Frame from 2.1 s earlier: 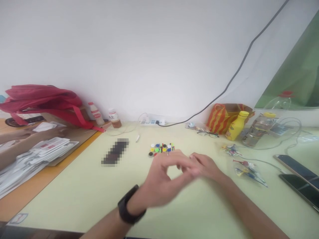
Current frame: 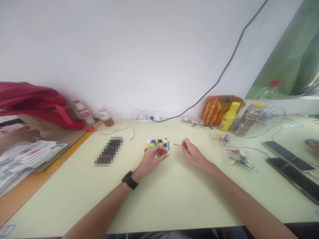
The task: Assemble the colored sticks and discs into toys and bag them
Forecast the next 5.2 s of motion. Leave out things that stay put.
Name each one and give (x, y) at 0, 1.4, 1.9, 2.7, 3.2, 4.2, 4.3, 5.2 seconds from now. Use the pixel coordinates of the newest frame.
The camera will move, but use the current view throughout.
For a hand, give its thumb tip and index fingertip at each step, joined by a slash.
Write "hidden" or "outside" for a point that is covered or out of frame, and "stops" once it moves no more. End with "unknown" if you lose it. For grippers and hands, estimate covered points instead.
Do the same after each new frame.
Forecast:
red stick: (179, 145) (172, 157) (170, 155) (172, 157) (175, 158) (197, 145) stops
red disc: (164, 152) hidden (168, 154) (170, 154) (173, 156) (198, 147) stops
left hand: (169, 155)/(167, 153) (172, 160)/(173, 158) (169, 155)/(170, 153) (170, 157)/(170, 155) (172, 161)/(170, 157) (162, 150)/(163, 152) (160, 148)/(161, 149) (165, 156)/(169, 147)
right hand: (184, 147)/(184, 149) (175, 159)/(174, 162) (177, 152)/(174, 148) (173, 155)/(175, 155) (172, 157)/(174, 160) (197, 147)/(198, 150) (197, 147)/(199, 150) (174, 161)/(168, 156)

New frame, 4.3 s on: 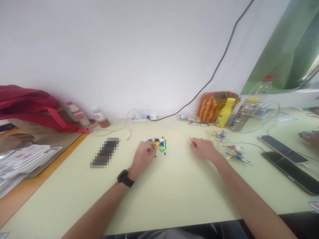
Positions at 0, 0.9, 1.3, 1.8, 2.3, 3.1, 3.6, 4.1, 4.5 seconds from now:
green stick: (166, 145) (166, 145) (166, 145) (171, 149) (177, 154) (176, 147) (170, 155) (169, 157) (171, 158)
green disc: (161, 149) (162, 149) (162, 153) (166, 160) (171, 158) (170, 156) (171, 159) stops
left hand: (156, 148)/(157, 148) (162, 155)/(166, 146) (162, 155)/(166, 151) (166, 162)/(170, 162) (169, 165)/(175, 162) (167, 163)/(172, 154) (166, 157)/(169, 155) (165, 159)/(168, 159) (168, 163)/(174, 161)
right hand: (194, 144)/(196, 147) (170, 160)/(164, 155) (170, 158)/(164, 150) (175, 152)/(170, 149) (178, 150)/(177, 153) (183, 148)/(182, 150) (175, 156)/(173, 155) (176, 159)/(176, 162) (178, 159)/(176, 162)

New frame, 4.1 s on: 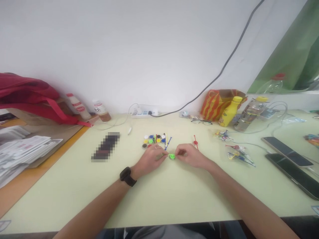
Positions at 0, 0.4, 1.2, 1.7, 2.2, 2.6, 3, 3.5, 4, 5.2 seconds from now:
green stick: (171, 155) (173, 156) (172, 160) (172, 160) (172, 160) (172, 160) (172, 160) (173, 159) (173, 159) (186, 145)
green disc: (172, 157) (173, 158) (172, 157) (172, 157) (172, 157) (172, 157) (172, 157) (172, 157) (172, 157) (187, 145)
left hand: (166, 156)/(169, 157) (169, 160)/(176, 159) (161, 147)/(165, 144) (162, 148)/(166, 145) (164, 150)/(167, 149) (164, 150)/(167, 149) (163, 150)/(167, 148) (158, 145)/(161, 145) (158, 145)/(160, 143) (165, 151)/(167, 142)
right hand: (177, 157)/(177, 159) (179, 157)/(177, 160) (180, 155)/(179, 144) (185, 146)/(187, 151) (181, 153)/(179, 154) (183, 154)/(180, 153) (184, 153)/(180, 152) (181, 158)/(175, 155) (179, 160)/(173, 154) (187, 146)/(186, 147)

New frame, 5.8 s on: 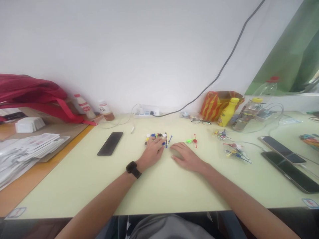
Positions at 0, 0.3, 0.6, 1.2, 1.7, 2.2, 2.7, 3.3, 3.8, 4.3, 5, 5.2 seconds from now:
blue stick: (169, 141) (169, 141) (169, 141) (170, 144) (168, 150) hidden hidden (165, 145) (171, 151) (174, 152) stops
blue disc: (164, 143) (170, 152) (172, 152) (174, 152) (174, 152) stops
left hand: (164, 147)/(169, 140) (169, 154)/(173, 147) (169, 152)/(174, 144) (169, 152)/(171, 152) (168, 151)/(169, 152) (156, 137)/(156, 138) (129, 131)/(128, 131) (166, 147)/(168, 146) (171, 153)/(174, 151) (170, 152)/(173, 152) (168, 154)/(175, 156) (168, 159)/(174, 158)
right hand: (173, 158)/(169, 150) (176, 153)/(171, 147) (175, 154)/(170, 149) (176, 155)/(173, 153) (176, 156)/(174, 154) (177, 154)/(173, 148) (178, 153)/(174, 149) (176, 151)/(172, 145) (175, 151)/(175, 153) (179, 152)/(179, 150) (177, 152)/(177, 151) (178, 153)/(177, 152)

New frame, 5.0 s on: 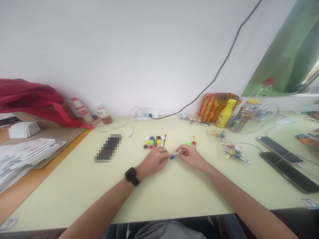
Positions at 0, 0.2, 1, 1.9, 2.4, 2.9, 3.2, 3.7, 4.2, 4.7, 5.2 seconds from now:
yellow stick: (166, 142) (166, 142) (166, 142) (166, 142) (166, 142) (166, 142) (166, 142) (167, 142) (177, 140) (179, 143) (177, 149)
left hand: (167, 157)/(174, 159) (167, 162)/(173, 161) (163, 147)/(168, 146) (159, 145)/(163, 142) (159, 146)/(163, 146) (161, 147)/(164, 148) stops
right hand: (177, 155)/(177, 153) (177, 155)/(177, 155) (189, 141)/(198, 158) (185, 143)/(188, 156) (185, 143)/(187, 155) (179, 145)/(179, 148) (170, 139)/(169, 141) (169, 139)/(169, 140) (176, 138)/(177, 140) (179, 143)/(179, 144) (176, 147)/(176, 147)

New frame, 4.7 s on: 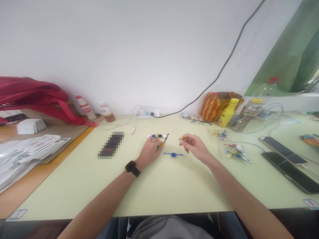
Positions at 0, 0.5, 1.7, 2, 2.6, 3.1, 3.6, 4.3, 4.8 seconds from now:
blue stick: (173, 155) (173, 155) (173, 156) (172, 155) (178, 145) (179, 142) (182, 140) stops
blue disc: (173, 155) (173, 155) (174, 155) (173, 154) (178, 144) (179, 143) (182, 141) (185, 140) (185, 140)
yellow stick: (181, 141) (178, 147) (177, 150) (176, 151) (182, 142) (184, 139) (184, 139) (174, 156) (171, 156)
yellow disc: hidden hidden hidden hidden (164, 147) (175, 157) stops
left hand: (163, 146)/(166, 146) (164, 146)/(166, 146) (163, 147)/(166, 146) (163, 146)/(166, 146) (165, 149)/(167, 148) (176, 160)/(178, 160) (176, 159)/(178, 158) stops
right hand: (181, 142)/(180, 142) (177, 145)/(177, 146) (176, 148)/(176, 149) (175, 150)/(175, 152) (183, 141)/(183, 143) (183, 140)/(183, 145) (185, 140)/(183, 143) (180, 158)/(176, 154) (176, 158)/(177, 152)

